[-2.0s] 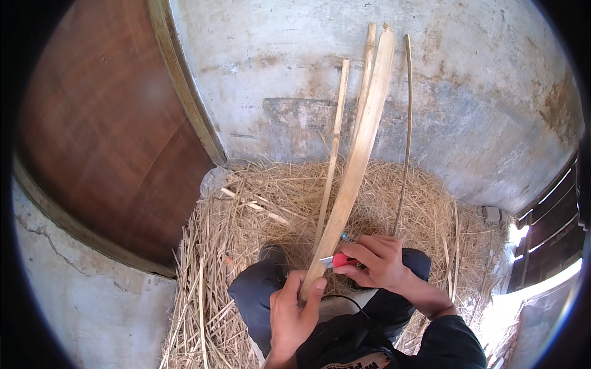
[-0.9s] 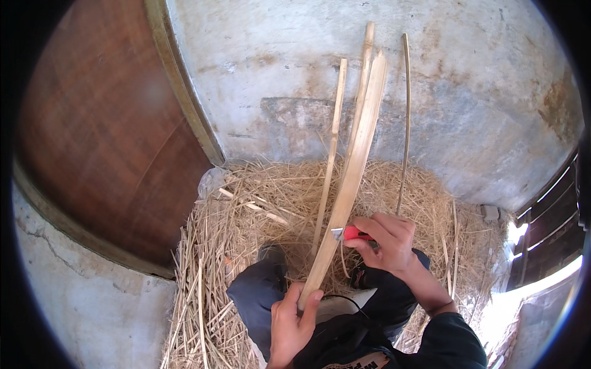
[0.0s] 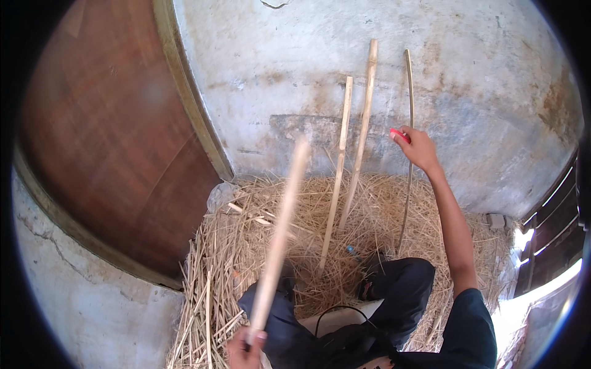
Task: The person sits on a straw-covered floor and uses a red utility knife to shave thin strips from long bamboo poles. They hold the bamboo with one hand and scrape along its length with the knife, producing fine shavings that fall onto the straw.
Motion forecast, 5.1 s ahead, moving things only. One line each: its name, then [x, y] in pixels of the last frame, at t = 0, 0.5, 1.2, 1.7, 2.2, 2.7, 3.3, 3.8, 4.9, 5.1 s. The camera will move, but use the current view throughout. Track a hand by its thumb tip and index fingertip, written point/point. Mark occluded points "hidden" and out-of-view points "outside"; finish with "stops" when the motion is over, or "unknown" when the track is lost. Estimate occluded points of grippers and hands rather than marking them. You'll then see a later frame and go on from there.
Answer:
red utility knife: [398, 135] [387, 200] [392, 202] [417, 167] [417, 152] [381, 228] [377, 235] [363, 255] [352, 253] [362, 238]
wide bamboo strip with a knot: [279, 238] [120, 289] [320, 220] [357, 218] [366, 192] [357, 167] [367, 163] [366, 166] [363, 169] [367, 177]
left hand: [272, 336]/[269, 337] [116, 291]/[122, 269] [285, 259]/[285, 229] [344, 331]/[337, 297] [294, 307]/[309, 307] [308, 286]/[339, 296] [325, 266]/[353, 269] [328, 272]/[339, 285] [323, 285]/[333, 297] [326, 292]/[337, 305]
right hand: [393, 134]/[401, 138] [375, 207]/[378, 199] [374, 203]/[353, 190] [403, 155]/[383, 168] [408, 133]/[381, 137] [346, 239]/[338, 227] [345, 247]/[336, 233] [353, 266]/[363, 243] [344, 260]/[356, 241] [352, 245]/[363, 229]

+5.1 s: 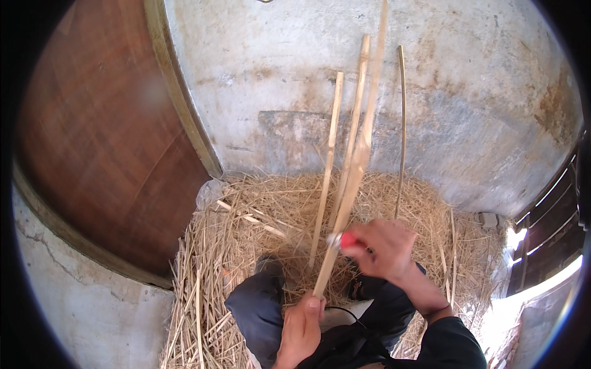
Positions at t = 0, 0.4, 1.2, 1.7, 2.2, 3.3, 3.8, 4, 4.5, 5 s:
red utility knife: [349, 241] [353, 229] [346, 267] [344, 270] [343, 268] [351, 214] [362, 202] [358, 201] [412, 186] [364, 199]
wide bamboo strip with a knot: [356, 177] [349, 199] [356, 175] [364, 171] [359, 171] [341, 193] [344, 193] [344, 195] [319, 184] [334, 198]
left hand: [313, 296]/[324, 308] [310, 309]/[317, 322] [308, 286]/[325, 298] [316, 286]/[330, 297] [317, 287]/[330, 296] [306, 306]/[315, 320] [305, 308]/[313, 323] [305, 306]/[310, 320] [289, 295]/[287, 300] [291, 299]/[288, 305]
right hand: [339, 249]/[351, 232] [347, 235]/[357, 219] [337, 276]/[346, 256] [335, 279]/[345, 256] [334, 274]/[347, 254] [341, 222]/[354, 207] [349, 207]/[357, 195] [359, 204]/[350, 210] [387, 186]/[383, 176] [348, 200]/[346, 203]

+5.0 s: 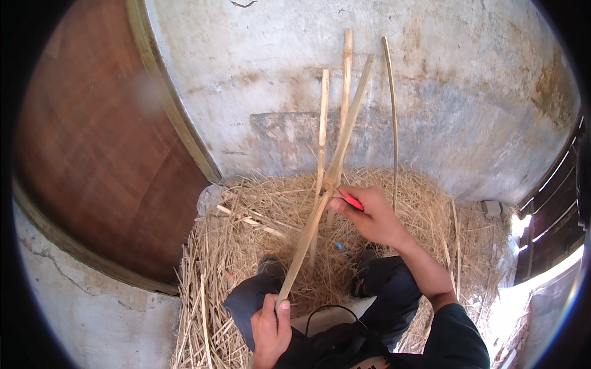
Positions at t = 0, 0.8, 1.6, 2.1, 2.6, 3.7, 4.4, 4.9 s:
red utility knife: [350, 198] [328, 268] [318, 281] [319, 278] [373, 202] [357, 257] [410, 200] [444, 184]
wide bamboo strip with a knot: [323, 198] [312, 178] [330, 175] [331, 173] [352, 211] [169, 272] [299, 252] [326, 237]
left hand: [285, 300]/[284, 306] [287, 291]/[292, 292] [307, 289]/[300, 284] [310, 290]/[302, 287] [313, 312]/[312, 315] [248, 285]/[265, 263] [302, 347]/[288, 321] [276, 304]/[257, 299]
right hand: [333, 201]/[332, 203] [324, 279]/[327, 258] [316, 289]/[319, 267] [316, 286]/[322, 265] [361, 207]/[369, 196] [340, 274]/[339, 239] [381, 217]/[389, 193] [410, 183]/[424, 156]

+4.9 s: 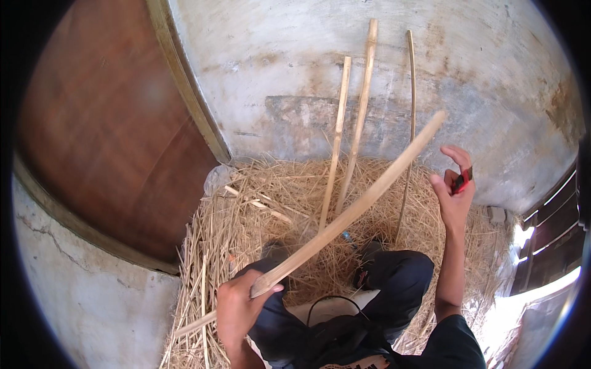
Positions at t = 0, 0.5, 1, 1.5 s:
red utility knife: [462, 181] [352, 266] [341, 269] [340, 266]
wide bamboo strip with a knot: [340, 223] [373, 168] [356, 168] [353, 167]
left hand: [284, 290]/[264, 283] [331, 285]/[313, 276] [335, 284]/[320, 278] [329, 276]/[320, 274]
right hand: [429, 176]/[444, 151] [342, 279]/[349, 255] [334, 279]/[343, 254] [333, 275]/[345, 252]

